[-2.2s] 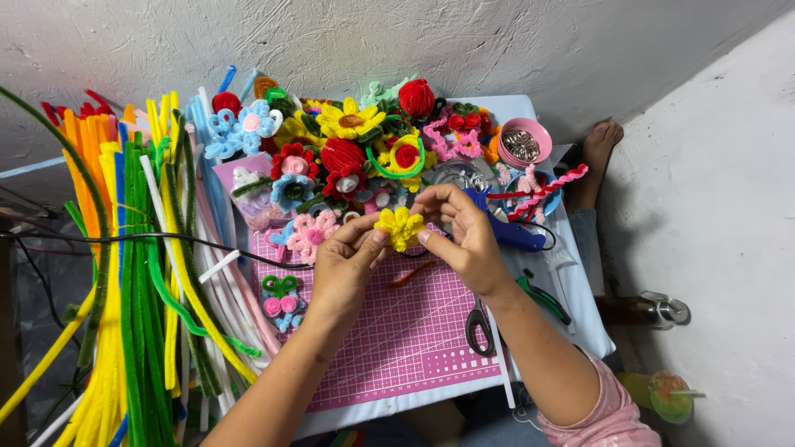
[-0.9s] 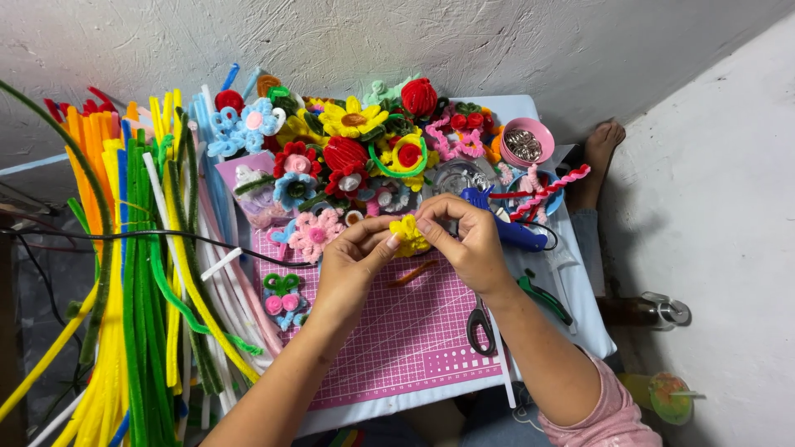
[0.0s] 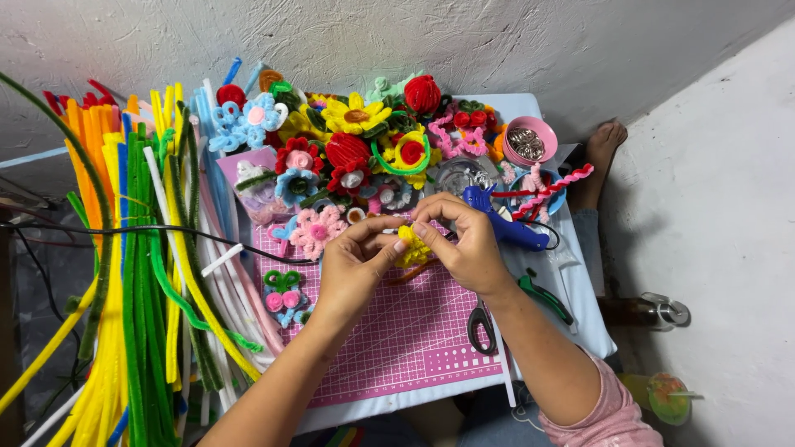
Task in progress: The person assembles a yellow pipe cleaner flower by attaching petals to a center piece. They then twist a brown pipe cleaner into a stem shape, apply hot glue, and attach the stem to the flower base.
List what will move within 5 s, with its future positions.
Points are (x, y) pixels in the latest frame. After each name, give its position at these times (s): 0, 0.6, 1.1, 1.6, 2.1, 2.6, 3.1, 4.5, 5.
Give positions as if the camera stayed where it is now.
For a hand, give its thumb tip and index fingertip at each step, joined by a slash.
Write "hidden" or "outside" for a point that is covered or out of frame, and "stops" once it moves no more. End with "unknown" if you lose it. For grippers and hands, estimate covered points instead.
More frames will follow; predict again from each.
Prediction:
small yellow pipe cleaner flower: (412, 246) (406, 233) (407, 237) (406, 235) (403, 225) stops
left hand: (406, 242)/(401, 219) (388, 221)/(390, 209) (401, 232)/(394, 220) (397, 230)/(391, 219) (388, 225)/(382, 219) (391, 226)/(382, 220) (385, 219)/(385, 211) (394, 228)/(385, 225) (392, 228)/(383, 226)
right hand: (412, 220)/(414, 228) (414, 222)/(410, 223) (413, 224)/(410, 225) (412, 223)/(410, 223) (404, 240)/(407, 197) (404, 241)/(406, 194) (405, 248)/(404, 200) (406, 245)/(409, 195) (404, 246)/(410, 191)

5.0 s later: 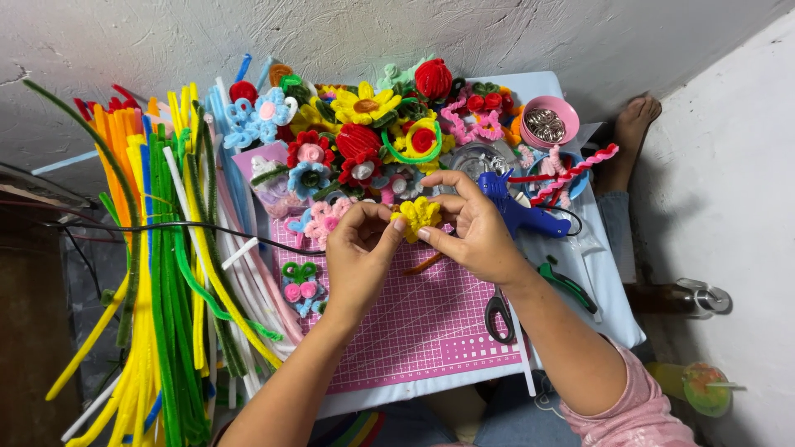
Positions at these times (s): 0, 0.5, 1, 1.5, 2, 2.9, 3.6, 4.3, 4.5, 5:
small yellow pipe cleaner flower: (417, 217) (413, 224) (410, 227) (413, 226) (416, 213) (422, 225) (421, 306) stops
left hand: (402, 218)/(394, 217) (407, 220)/(396, 216) (394, 213)/(384, 201) (408, 221)/(397, 208) (411, 226)/(401, 189) (407, 220)/(396, 195) (327, 204)/(352, 195) (347, 377)/(364, 365) (362, 371)/(369, 358) (324, 371)/(340, 359)
right hand: (415, 236)/(419, 180) (413, 242)/(413, 181) (414, 243)/(411, 183) (415, 242)/(412, 183) (419, 227)/(421, 174) (431, 204)/(422, 196) (506, 285)/(492, 290) (488, 337)/(482, 314) (491, 327)/(481, 303) (512, 326)/(486, 308)

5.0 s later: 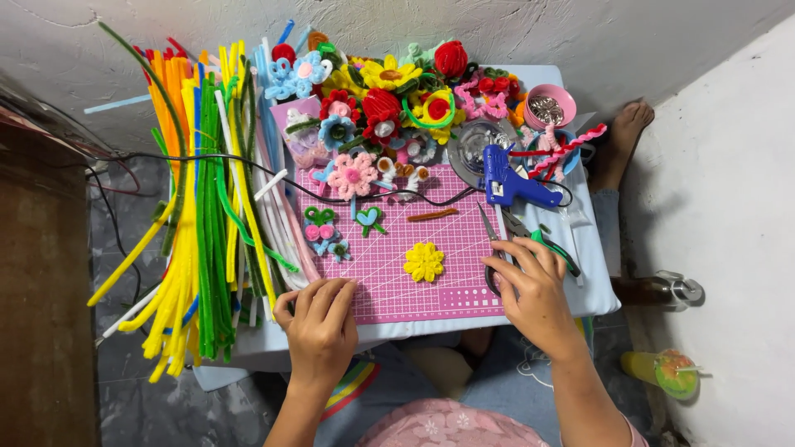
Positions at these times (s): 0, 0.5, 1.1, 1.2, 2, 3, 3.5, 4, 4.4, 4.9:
short brown pipe cleaner: (432, 215) (433, 215) (414, 171) (414, 140) (403, 141) (407, 166) (396, 159) (403, 169) (394, 157) (394, 161)
left hand: (340, 295)/(355, 285) (352, 299)/(370, 287) (427, 174)/(429, 162) (420, 140)/(423, 132) (416, 145)/(415, 140) (420, 167)/(425, 171) (411, 158)/(410, 162) (416, 167)/(418, 168) (404, 153)/(407, 163) (412, 156)/(412, 166)
right hand: (504, 278)/(483, 260) (453, 223)/(443, 213) (437, 177)/(433, 176) (443, 150)/(442, 134) (428, 142)/(429, 146) (429, 158)/(435, 169) (422, 159)/(421, 162) (424, 159)/(431, 172) (428, 150)/(429, 157) (424, 152)/(424, 160)

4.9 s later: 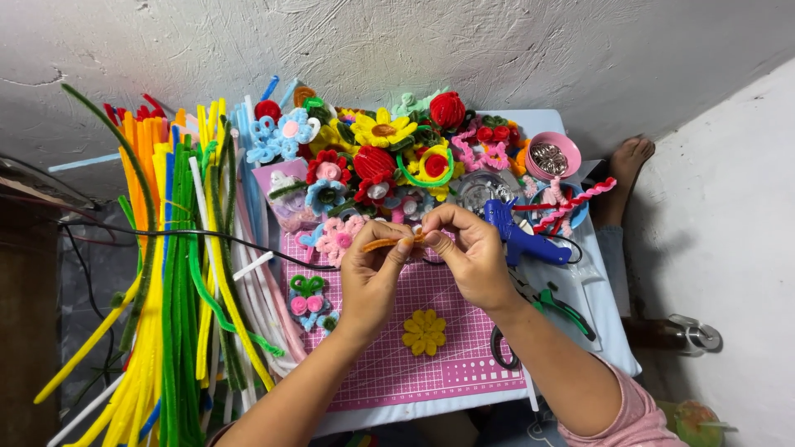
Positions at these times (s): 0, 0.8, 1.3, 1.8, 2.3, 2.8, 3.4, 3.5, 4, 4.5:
short brown pipe cleaner: (389, 243) (388, 250) (397, 252) (411, 256) (395, 248) (403, 253) (398, 245) (391, 244) (402, 242) (415, 249)
left hand: (409, 236)/(409, 245) (409, 240)/(409, 250) (416, 243)/(418, 249) (419, 249)/(419, 260) (412, 240)/(417, 253) (414, 245)/(414, 261) (408, 235)/(410, 252) (402, 234)/(407, 249) (412, 237)/(416, 242) (418, 245)/(415, 258)

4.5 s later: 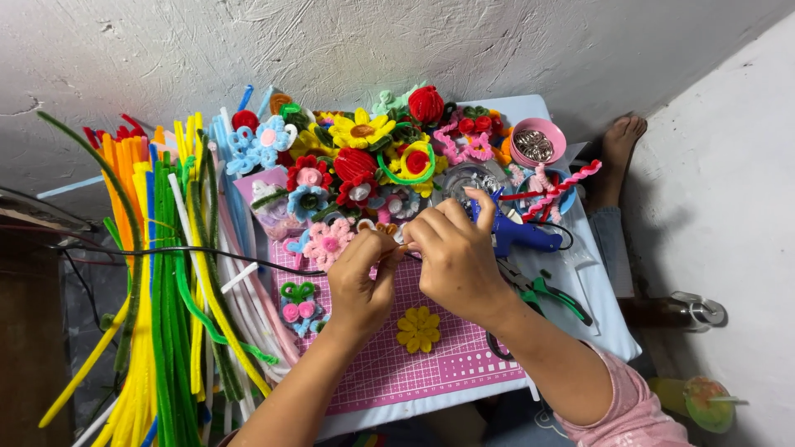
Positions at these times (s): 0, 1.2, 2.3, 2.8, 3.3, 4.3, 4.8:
left hand: (402, 246)/(401, 258) (389, 237)/(393, 250) (391, 234)/(395, 240) (403, 245)/(404, 252) (391, 237)/(396, 243) (384, 234)/(390, 249) (391, 235)/(398, 250)
right hand: (406, 232)/(411, 245) (406, 230)/(408, 239) (401, 229)/(402, 230) (406, 229)/(412, 242) (394, 237)/(395, 236) (399, 233)/(398, 239) (394, 233)/(392, 231)

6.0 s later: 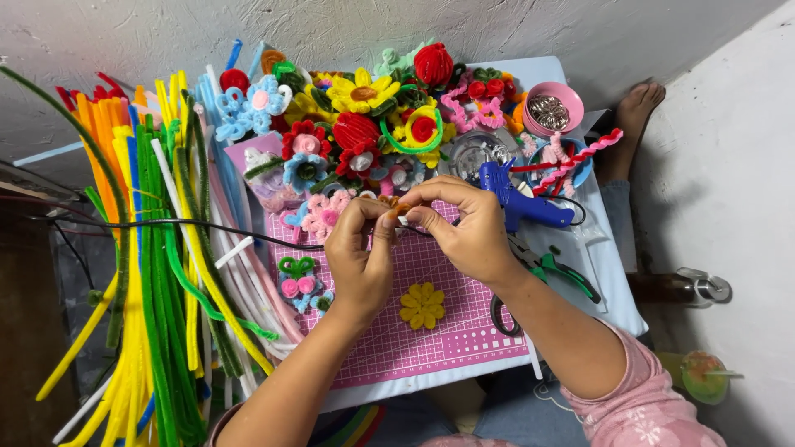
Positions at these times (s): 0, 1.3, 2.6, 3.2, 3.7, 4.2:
short brown pipe cleaner: (395, 212) (398, 215) (413, 230) (403, 215) (412, 209) (422, 198)
left hand: (387, 207)/(395, 223) (390, 211)/(398, 225) (414, 220)/(406, 216) (397, 204)/(396, 195) (408, 211)/(412, 195) (401, 208)/(399, 184)
right hand: (403, 206)/(401, 206) (400, 209)/(400, 209) (412, 215)/(418, 225) (404, 210)/(407, 214) (404, 206)/(401, 210) (427, 203)/(423, 204)

